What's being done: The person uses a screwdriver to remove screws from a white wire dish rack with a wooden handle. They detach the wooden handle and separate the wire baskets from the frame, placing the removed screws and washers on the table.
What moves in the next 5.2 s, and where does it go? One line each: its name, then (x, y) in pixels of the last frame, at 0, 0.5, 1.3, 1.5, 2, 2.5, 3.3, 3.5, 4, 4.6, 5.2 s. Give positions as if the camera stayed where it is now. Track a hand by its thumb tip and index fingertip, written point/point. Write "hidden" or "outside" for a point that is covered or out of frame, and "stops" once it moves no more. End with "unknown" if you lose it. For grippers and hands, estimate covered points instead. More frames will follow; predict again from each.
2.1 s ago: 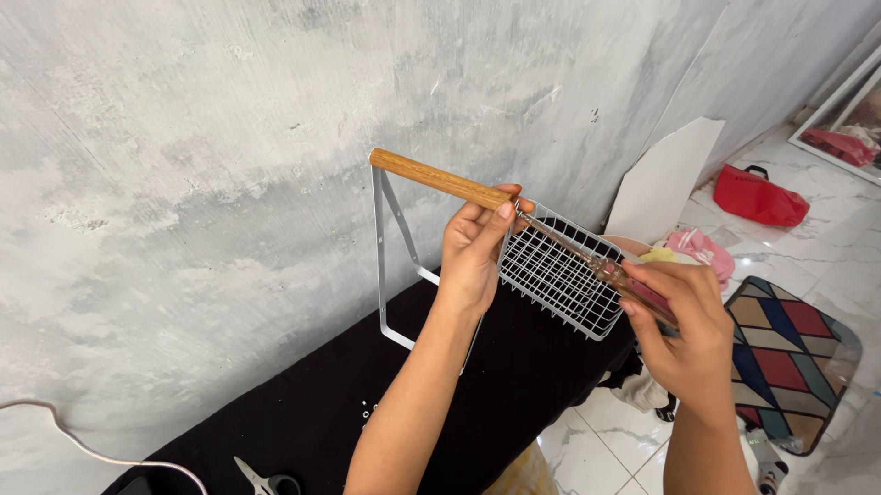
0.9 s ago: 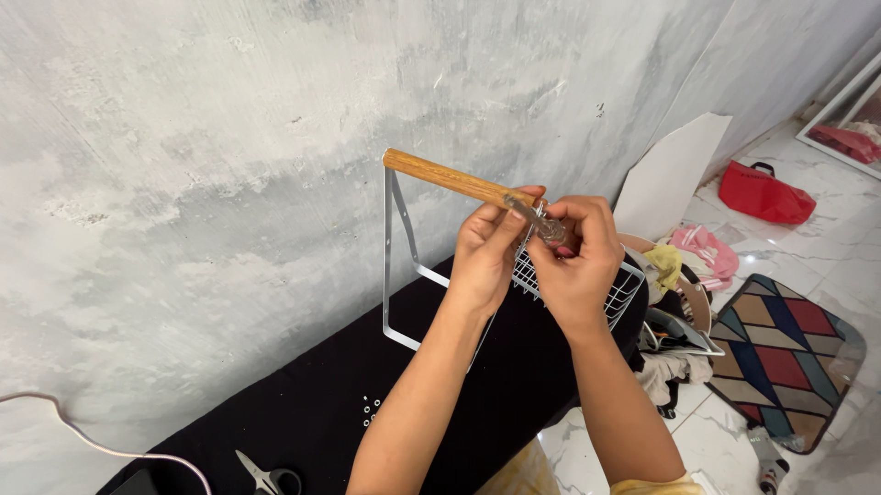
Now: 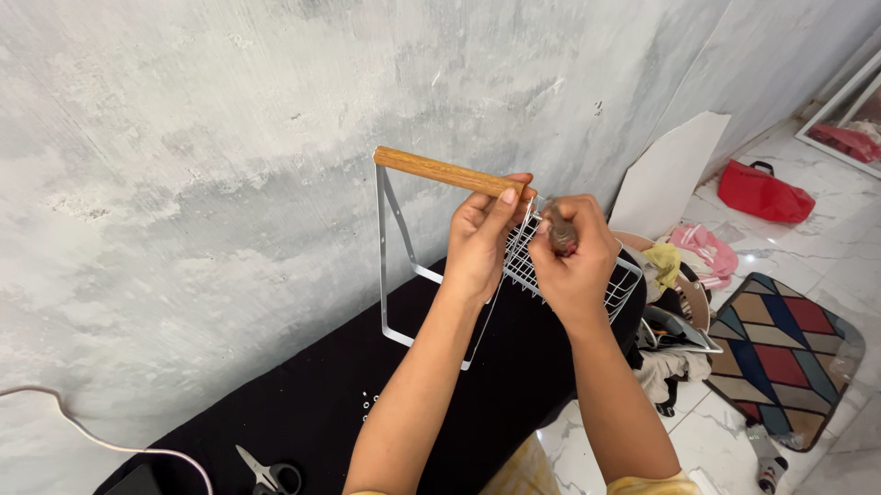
red-handled screwdriver: (560, 231) (579, 260) (531, 327) (487, 360) (383, 393) (477, 390) (511, 389) (515, 386) (544, 365) (600, 293) (617, 278)
wooden handle: (453, 175) (433, 177) (417, 178) (417, 178) (417, 178) (417, 178) (405, 133) (369, 119) (417, 159) (452, 163) (474, 166)
white U-shaped metal frame: (436, 278) (430, 277) (449, 289) (449, 289) (449, 289) (449, 289) (402, 282) (407, 286) (466, 319) (492, 318) (490, 323)
white U-shaped metal frame: (406, 341) (403, 341) (426, 355) (426, 355) (426, 355) (426, 355) (432, 343) (454, 331) (408, 318) (419, 302) (419, 305)
small silver screw: (538, 213) (538, 244) (491, 307) (452, 342) hidden hidden hidden hidden hidden hidden hidden
small silver screw: hidden hidden hidden hidden hidden hidden hidden (302, 167) (445, 213) (512, 203) (535, 212)
left hand: (510, 193)/(525, 180) (490, 194)/(515, 183) (455, 255)/(461, 225) (369, 284)/(378, 254) (289, 289)/(293, 270) (334, 208)/(345, 177) (322, 162)/(328, 161) (317, 174)/(317, 175) (453, 218)/(426, 211) (496, 194)/(531, 198) (513, 199)/(539, 189)
right hand: (542, 222)/(553, 219) (544, 248)/(547, 247) (493, 312)/(497, 309) (456, 349)/(459, 345) (384, 405)/(386, 395) (461, 405)/(454, 391) (493, 405)/(488, 393) (496, 403)/(491, 392) (535, 384)/(527, 359) (621, 326)/(618, 281) (635, 312)/(633, 266)

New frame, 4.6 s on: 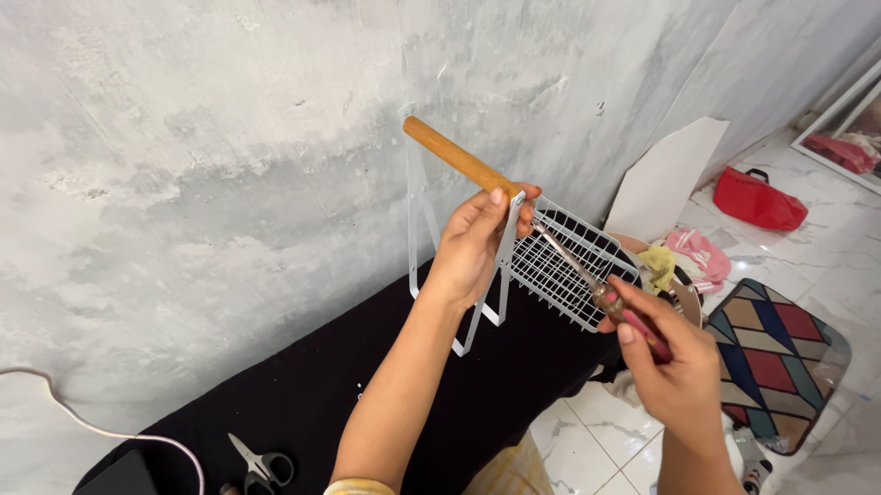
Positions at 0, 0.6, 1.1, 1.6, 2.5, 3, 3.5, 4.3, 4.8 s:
red-handled screwdriver: (603, 293) (621, 278) (634, 274) (643, 272) (640, 270) (647, 272) (645, 268) (644, 272) (637, 273)
wooden handle: (461, 158) (483, 162) (476, 170) (481, 173) (481, 170) (485, 166) (479, 171) (475, 172) (472, 169)
small silver screw: (519, 201) (541, 210) (544, 217) (550, 219) (550, 214) (554, 214) (551, 217) (551, 217) (547, 210)
left hand: (503, 191)/(538, 196) (521, 197)/(546, 188) (528, 206)/(541, 197) (533, 207)/(544, 197) (535, 205)/(543, 194) (541, 200)/(548, 197) (536, 206)/(543, 198) (535, 206)/(540, 195) (532, 197)/(537, 191)
right hand: (623, 326)/(622, 282) (638, 312)/(637, 267) (652, 300)/(670, 277) (666, 305)/(687, 265) (699, 286)/(672, 260) (676, 299)/(652, 295) (671, 278)/(663, 260) (673, 288)/(659, 268) (650, 297)/(637, 288)

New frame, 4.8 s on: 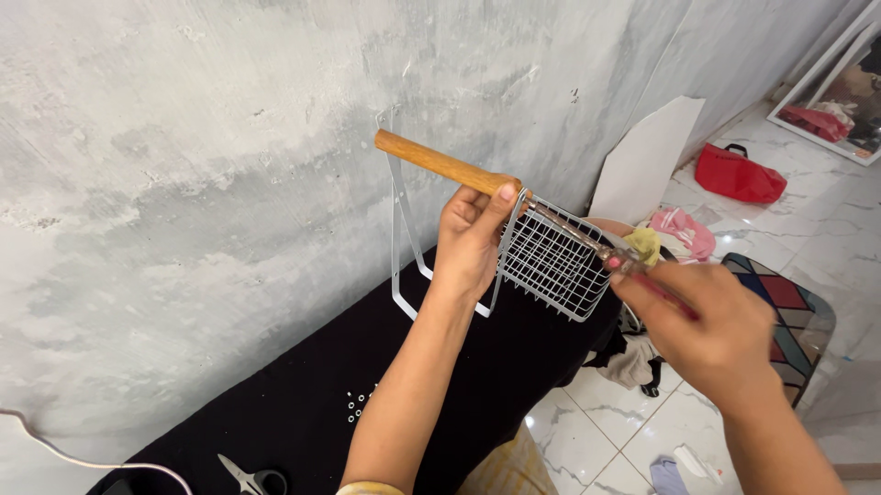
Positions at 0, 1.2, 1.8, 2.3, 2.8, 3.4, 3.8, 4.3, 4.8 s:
red-handled screwdriver: (619, 261) (632, 260) (636, 259) (626, 262) (632, 259) (640, 255) (623, 268) (640, 259) (641, 250)
white U-shaped metal frame: (480, 308) (483, 310) (485, 308) (486, 307) (488, 310) (487, 310) (436, 276) stops
right hand: (633, 284)/(619, 277) (662, 286)/(652, 257) (681, 267)/(654, 243) (649, 289)/(643, 278) (649, 291)/(662, 263) (668, 265)/(646, 245) (657, 307)/(626, 289) (663, 281)/(668, 256) (670, 275)/(676, 236)

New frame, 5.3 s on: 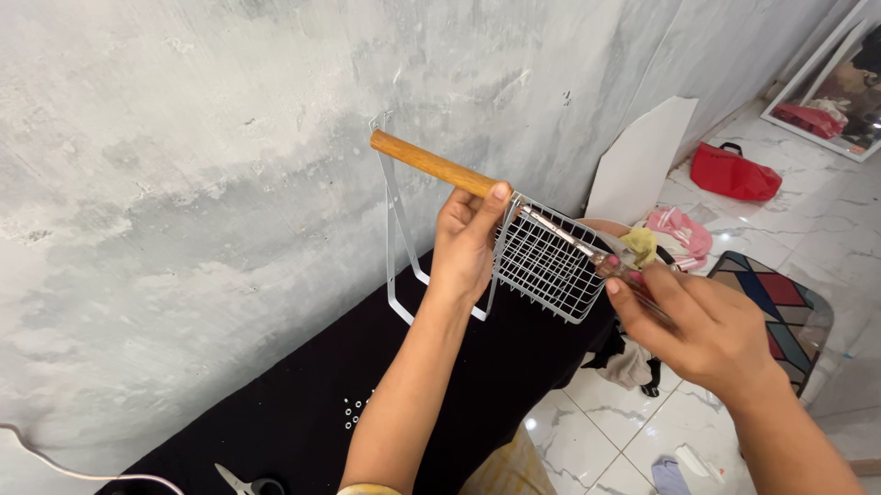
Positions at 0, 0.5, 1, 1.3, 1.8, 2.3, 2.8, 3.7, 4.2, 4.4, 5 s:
red-handled screwdriver: (610, 265) (628, 254) (634, 251) (632, 252) (632, 249) (629, 254) (631, 253) (639, 255) (643, 257) (643, 256) (646, 251)
right hand: (639, 287)/(612, 282) (655, 278)/(662, 252) (660, 280)/(680, 240) (658, 276)/(669, 251) (666, 262)/(661, 226) (645, 267)/(656, 268) (661, 272)/(662, 251) (665, 286)/(688, 268) (676, 273)/(687, 256) (666, 287)/(679, 279) (691, 277)/(741, 247)

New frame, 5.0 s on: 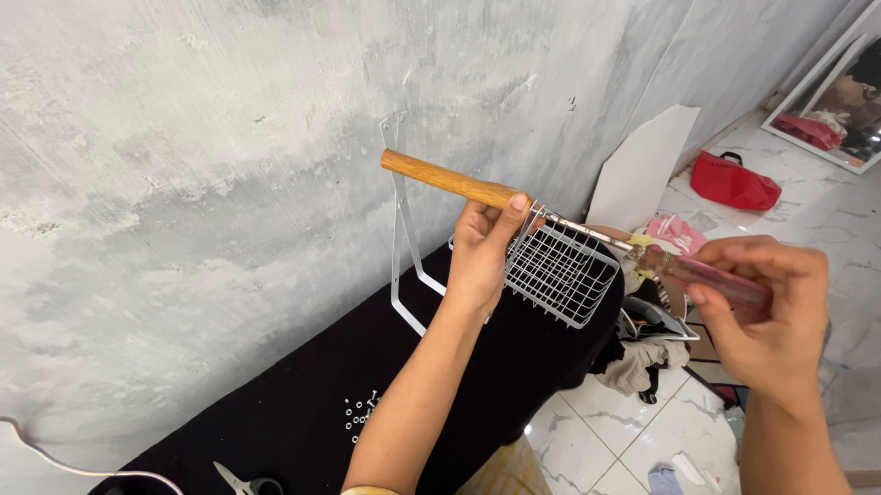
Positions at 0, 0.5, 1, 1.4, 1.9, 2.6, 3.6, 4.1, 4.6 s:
red-handled screwdriver: (651, 257) (644, 257) (650, 258) (653, 262) (659, 264) (597, 219) (564, 259) (595, 240) (610, 244)
wooden handle: (456, 182) (451, 178) (453, 177) (454, 177) (454, 180) (468, 182) (484, 181) stops
small silver screw: (542, 212) (541, 212) (543, 212) (546, 214) (550, 212) (557, 215) (561, 223) stops
left hand: (523, 197)/(524, 198) (520, 196)/(519, 194) (526, 198)/(524, 198) (526, 196)/(524, 198) (530, 194)/(526, 198) (538, 201)/(538, 204) (542, 202)/(546, 204) stops
right hand: (696, 285)/(747, 256) (695, 267)/(684, 257) (680, 289)/(704, 251) (683, 293)/(683, 277) (694, 286)/(692, 257) (553, 222)/(571, 214) (563, 224)/(573, 217) stops

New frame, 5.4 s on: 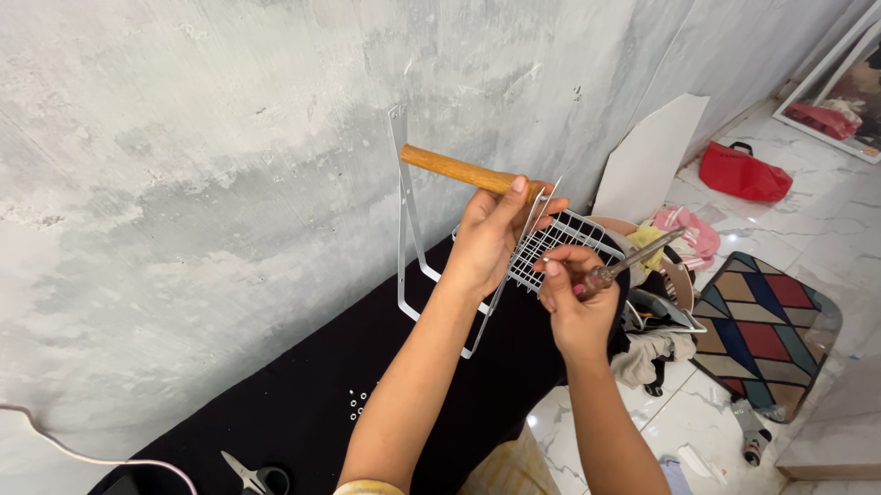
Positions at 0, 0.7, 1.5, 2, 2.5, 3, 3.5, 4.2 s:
red-handled screwdriver: (606, 275) (541, 286) (585, 320) (678, 332) (575, 269) (389, 369) (399, 381) (399, 381)
wooden handle: (472, 173) (445, 200) (407, 312) (457, 325) stops
white U-shaped metal frame: (434, 275) (475, 301) (478, 308) (471, 442) (345, 396) (246, 427) (315, 416) (587, 356)
white U-shaped metal frame: (412, 313) (444, 344) (433, 371) (484, 337) (374, 377) (256, 390) (327, 372) (579, 334)
small silver screw: (545, 261) (496, 288) (527, 310) (613, 338) hidden hidden hidden hidden
left hand: (516, 181)/(536, 188) (495, 214)/(508, 212) (415, 359)/(393, 358) (459, 308)/(445, 263) (310, 295)/(318, 304) (218, 325)/(220, 333) (273, 308)/(279, 316) (518, 281)/(521, 290)
right hand: (551, 260)/(549, 256) (499, 291)/(498, 287) (530, 313)/(534, 305) (618, 336)/(610, 330) (521, 280)/(517, 264) (386, 387)/(392, 373) (412, 388)/(425, 343) (634, 300)/(642, 276)

